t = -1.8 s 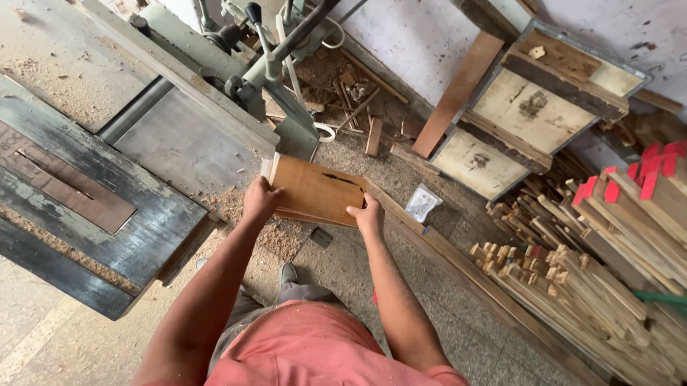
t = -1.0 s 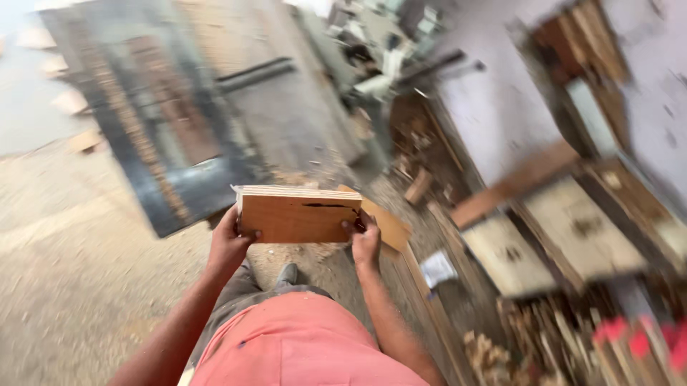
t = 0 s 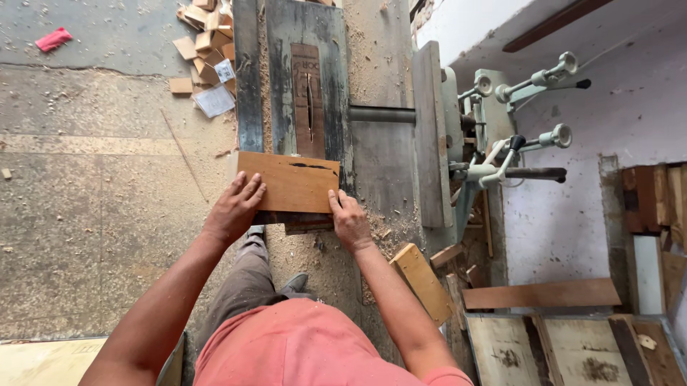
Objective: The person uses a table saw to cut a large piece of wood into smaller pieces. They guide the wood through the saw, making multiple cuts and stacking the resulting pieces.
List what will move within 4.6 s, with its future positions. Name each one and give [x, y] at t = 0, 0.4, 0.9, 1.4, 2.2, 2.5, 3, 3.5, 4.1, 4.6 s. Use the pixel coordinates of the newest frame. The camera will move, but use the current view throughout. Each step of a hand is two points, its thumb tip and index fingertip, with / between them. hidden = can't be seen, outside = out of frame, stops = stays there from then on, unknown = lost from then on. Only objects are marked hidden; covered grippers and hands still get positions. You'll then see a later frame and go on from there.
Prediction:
wide plywood stack with black streak: [287, 183] [291, 162] [291, 143] [289, 108] [266, 39] [268, 47] [268, 36] [255, 22] [316, 210] [312, 189]
left hand: [252, 200]/[263, 181] [256, 182]/[269, 162] [258, 160]/[267, 140] [254, 124]/[265, 103] [254, 67]/[253, 40] [248, 48]/[237, 47] [251, 34]/[245, 40] [236, 18]/[229, 12] [298, 212]/[289, 205] [285, 217]/[289, 191]
right hand: [338, 208]/[333, 188] [337, 193]/[335, 169] [339, 169]/[335, 149] [335, 138]/[331, 116] [331, 21]/outside outside [317, 21]/[331, 24] [278, 12]/[288, 6] [341, 200]/[350, 186] [338, 218]/[339, 194]

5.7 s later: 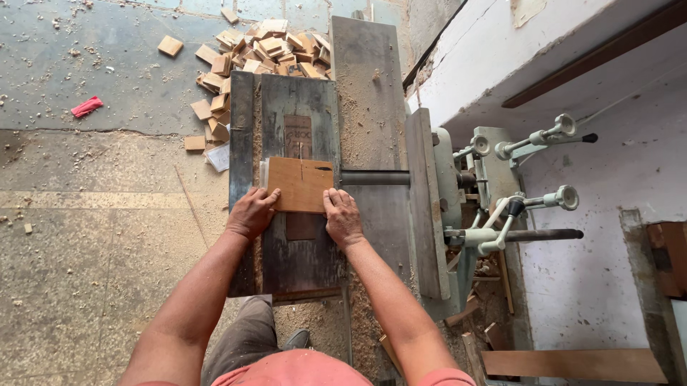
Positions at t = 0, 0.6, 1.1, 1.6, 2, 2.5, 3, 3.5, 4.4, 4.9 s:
wide plywood stack with black streak: [299, 186] [284, 146] [270, 43] hidden hidden hidden hidden hidden hidden hidden
narrow orange-brown board stack: [391, 354] [391, 354] [391, 354] [391, 354] [407, 355] [378, 347] [287, 255] [289, 240] [288, 184] [253, 163]
left hand: [274, 210]/[279, 188] [274, 171]/[278, 150] [256, 52]/[266, 27] [160, 241]/[154, 221] [203, 340]/[212, 313] [239, 359]/[244, 332] [256, 277]/[254, 229] [252, 256]/[258, 218] [252, 198]/[259, 162] [236, 181]/[232, 140]
right hand: [331, 210]/[328, 191] [330, 174]/[326, 155] [329, 63]/[335, 38] [439, 303]/[454, 289] outside/[440, 367] outside/[419, 337] [321, 274]/[323, 229] [327, 254]/[328, 232] [325, 195]/[325, 176] [322, 124]/[323, 105]

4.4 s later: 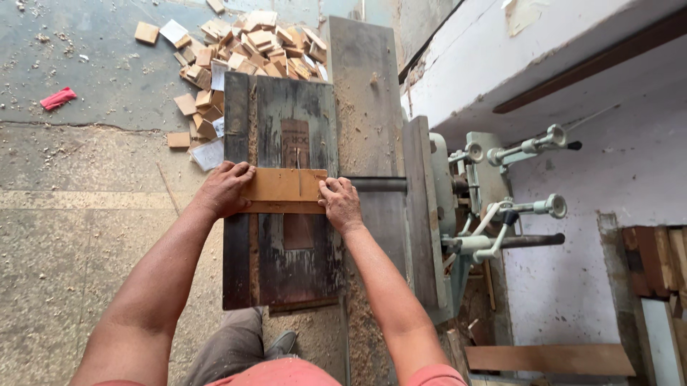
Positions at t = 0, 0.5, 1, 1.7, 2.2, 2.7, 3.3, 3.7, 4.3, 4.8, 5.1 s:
narrow orange-brown board stack: [282, 190] [245, 165] [280, 278] [299, 251] [295, 203] [277, 162] hidden hidden hidden hidden hidden
left hand: [245, 204]/[252, 167] [228, 187]/[223, 144] [257, 296]/[259, 264] [273, 263]/[272, 226] [268, 217]/[267, 181] [267, 176]/[262, 140] [237, 79]/[220, 35] [238, 226]/[240, 198] [260, 358]/[276, 341] outside outside
right hand: [320, 201]/[321, 182] [318, 128]/[319, 109] [358, 209]/[363, 194] [325, 259]/[324, 241] [319, 213]/[319, 197] [321, 176]/[319, 160] [354, 72]/[356, 55] [376, 311]/[377, 298] outside outside outside

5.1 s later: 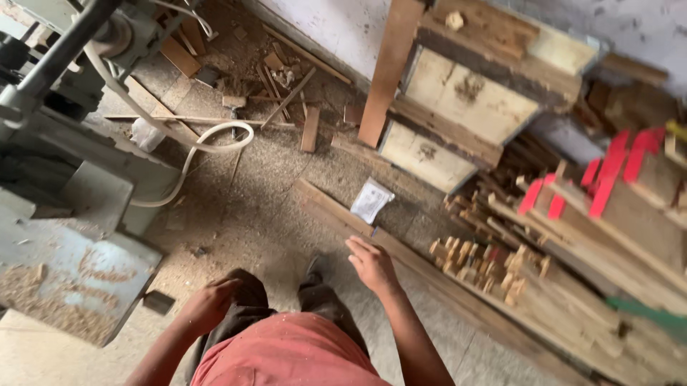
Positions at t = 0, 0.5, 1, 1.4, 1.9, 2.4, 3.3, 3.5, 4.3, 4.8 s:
thin orange-brown plywood board: [193, 34] [193, 34] [193, 34] [193, 34] [193, 34] [193, 34] [198, 17] [199, 26] [226, 7] [233, 28]
thin orange-brown plywood board with strip: [179, 56] [179, 56] [179, 56] [179, 56] [163, 43] [169, 32] [179, 13] [180, 17] [210, 5] hidden
left hand: [228, 297]/[238, 280] [245, 139]/[243, 129] [237, 74]/[223, 58] [200, 55]/[181, 52] [197, 65]/[160, 53] [190, 65]/[153, 54] [212, 45]/[174, 25] [211, 42]/[189, 40] [243, 20]/[237, 21] unknown
right hand: [349, 256]/[347, 240] [350, 146]/[350, 133] [292, 67]/[291, 52] [282, 65]/[282, 42] [279, 83]/[285, 59] [284, 89]/[289, 65] [285, 85]/[288, 62] [288, 84]/[286, 62] [287, 69]/[282, 49] [284, 66]/[283, 54]

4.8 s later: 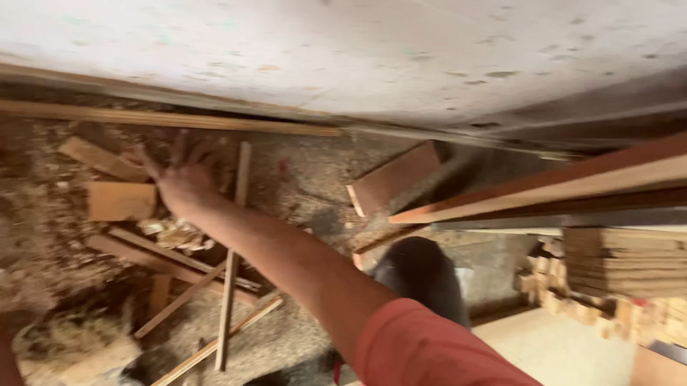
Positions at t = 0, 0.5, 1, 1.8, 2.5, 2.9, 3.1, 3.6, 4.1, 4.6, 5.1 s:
reddish-brown board: [395, 178] [395, 178] [408, 180] [313, 279] [295, 273] [382, 321] outside outside outside hidden hidden
right hand: [161, 166]/[133, 134] [200, 178]/[175, 137] [350, 204]/[343, 189] [305, 243]/[314, 191] [288, 294]/[303, 268] [400, 341]/[381, 305] outside outside outside unknown

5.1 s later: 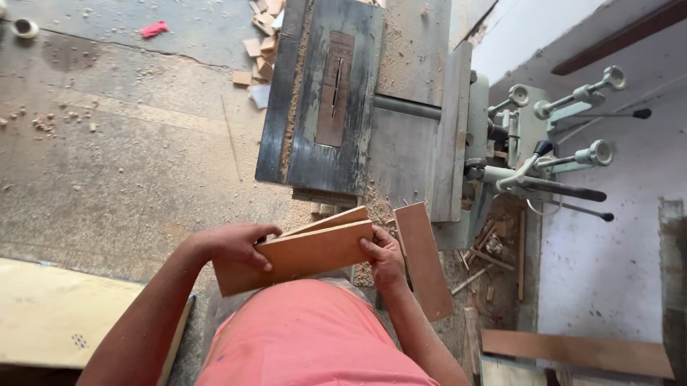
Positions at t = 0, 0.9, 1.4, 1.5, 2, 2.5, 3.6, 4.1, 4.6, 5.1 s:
thin orange-brown plywood board: [301, 255] [306, 189] [315, 157] [317, 156] [315, 151] [316, 133] [303, 138] [324, 145] [332, 126] [324, 46]
thin orange-brown plywood board with strip: [335, 220] [330, 163] [302, 176] stops
left hand: [267, 271]/[278, 235] [250, 199]/[273, 155] [273, 139]/[277, 140] [277, 133]/[274, 133] [267, 155]/[280, 119] [272, 145]/[287, 111] [281, 153]/[285, 122] [292, 162]/[300, 132] [301, 141]/[308, 112] [315, 63]/[317, 33]
right hand: [363, 240]/[361, 226] [354, 204]/[365, 197] [368, 167]/[369, 164] [368, 166]/[375, 158] [354, 188]/[362, 157] [354, 163]/[359, 136] [410, 43]/[418, 25] [344, 169]/[349, 148] [353, 148]/[357, 131] [364, 67]/[365, 48]

